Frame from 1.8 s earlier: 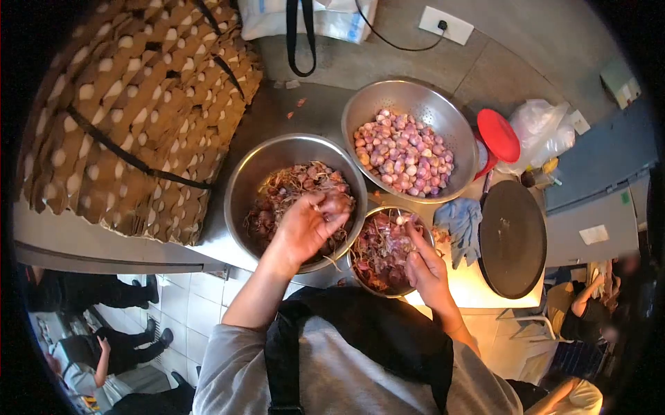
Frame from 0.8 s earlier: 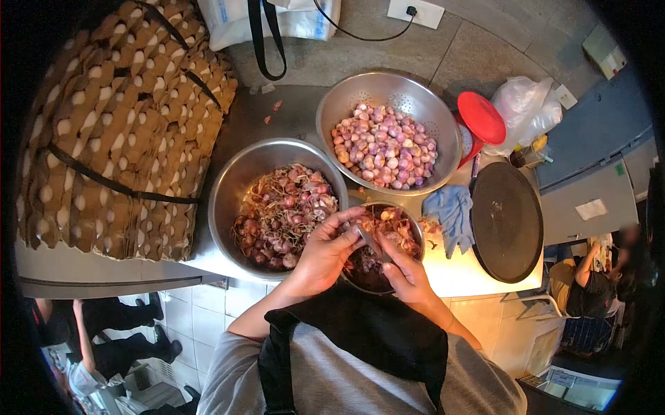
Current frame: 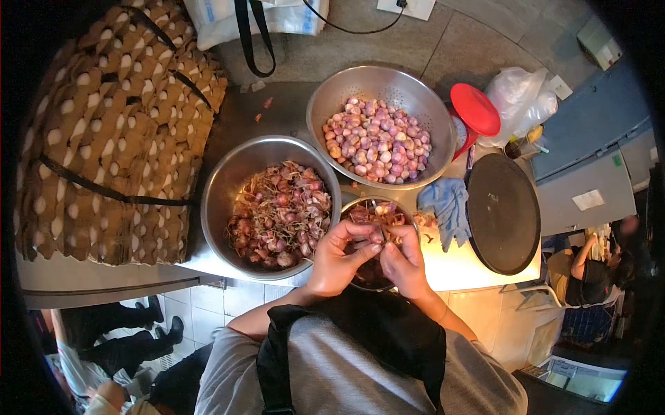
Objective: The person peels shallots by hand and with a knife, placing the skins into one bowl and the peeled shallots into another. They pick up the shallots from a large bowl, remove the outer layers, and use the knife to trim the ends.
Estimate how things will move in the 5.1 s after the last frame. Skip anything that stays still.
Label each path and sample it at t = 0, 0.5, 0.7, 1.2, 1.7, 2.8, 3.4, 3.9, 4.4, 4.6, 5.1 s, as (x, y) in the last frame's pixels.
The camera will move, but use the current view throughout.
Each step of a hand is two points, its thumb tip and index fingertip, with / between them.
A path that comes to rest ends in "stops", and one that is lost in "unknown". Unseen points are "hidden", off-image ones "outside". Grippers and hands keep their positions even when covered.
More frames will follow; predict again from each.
small paring knife: (382, 230) (386, 217) (407, 210) (380, 233) (388, 223) (395, 224) (393, 222) (394, 226) (381, 243) (381, 240) (393, 231)
shallot: (375, 238) (372, 232) (373, 233) (369, 226) (381, 237) (370, 237) (376, 233) (374, 230) (372, 238) (372, 237) (378, 237)
left hand: (374, 248)/(372, 232) (366, 232)/(373, 219) (365, 232)/(370, 215) (363, 227)/(360, 215) (381, 246)/(378, 229) (376, 251)/(375, 225) (368, 235)/(374, 219) (364, 232)/(370, 215) (367, 237)/(375, 226) (367, 238)/(373, 227) (371, 241)/(376, 222)
right hand: (389, 245)/(387, 233) (399, 238)/(392, 231) (414, 228)/(409, 216) (393, 265)/(385, 242) (397, 244)/(387, 227) (399, 250)/(396, 227) (400, 248)/(392, 225) (402, 248)/(398, 223) (392, 261)/(388, 232) (394, 260)/(389, 233) (401, 248)/(393, 230)

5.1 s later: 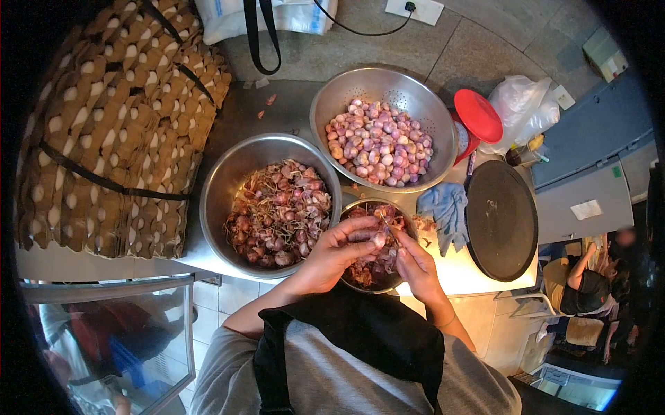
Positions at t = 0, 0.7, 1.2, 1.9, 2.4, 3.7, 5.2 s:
small paring knife: (393, 233) (410, 222) (386, 236) (396, 230) (389, 230) (382, 237) (383, 234)
right hand: (400, 251)/(392, 233) (417, 243)/(410, 224) (399, 257)/(386, 235) (403, 253)/(395, 233) (400, 255)/(391, 235) (392, 259)/(385, 239) (395, 255)/(391, 232)

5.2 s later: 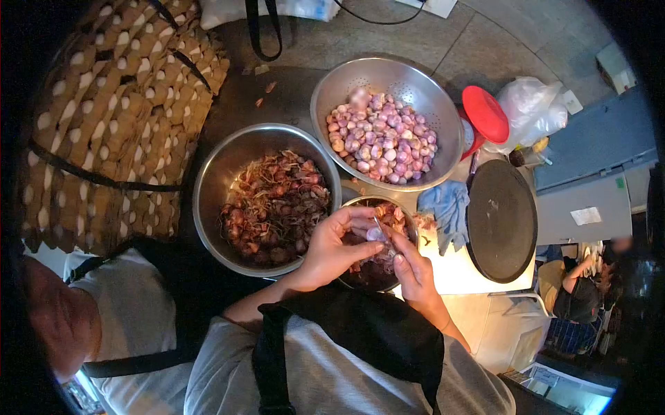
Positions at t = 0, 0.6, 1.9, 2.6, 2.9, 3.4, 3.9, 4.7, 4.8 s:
small paring knife: (384, 236) (388, 237) (402, 226) (398, 233) (398, 233) (387, 231) stops
shallot: (374, 236) (373, 233) (386, 154) hidden hidden hidden hidden hidden hidden
left hand: (378, 246)/(375, 213) (377, 246)/(375, 221) (377, 190)/(374, 155) (264, 155)/(260, 137) (272, 165)/(270, 149) (269, 172)/(267, 156) (267, 174)/(267, 159) stops
right hand: (396, 258)/(393, 234) (397, 263)/(391, 234) (407, 251)/(405, 224) (401, 252)/(395, 231) stops

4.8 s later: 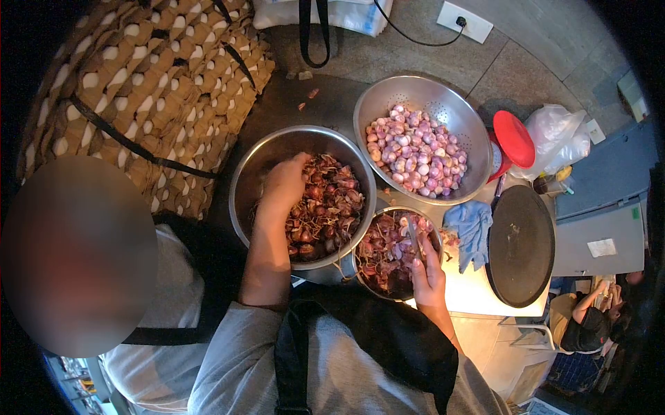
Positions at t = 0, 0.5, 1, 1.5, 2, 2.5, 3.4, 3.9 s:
small paring knife: (415, 239) (414, 239) (414, 240) (414, 240) (415, 241) (415, 241) (424, 246) (432, 226)
shallot: hidden hidden hidden hidden (326, 177) (381, 185) (390, 185) (401, 201)
left hand: (303, 175)/(306, 158) (299, 175)/(301, 157) (298, 175)/(302, 160) (305, 183)/(310, 176) (324, 187)/(326, 173) (379, 191)/(388, 172) (392, 196)/(399, 184) (401, 209)/(403, 198)
right hand: (416, 260)/(425, 238) (416, 261)/(423, 239) (416, 261)/(423, 239) (415, 261)/(424, 237) (416, 262)/(425, 238) (416, 261)/(424, 235) (422, 261)/(429, 234) (431, 247)/(437, 225)

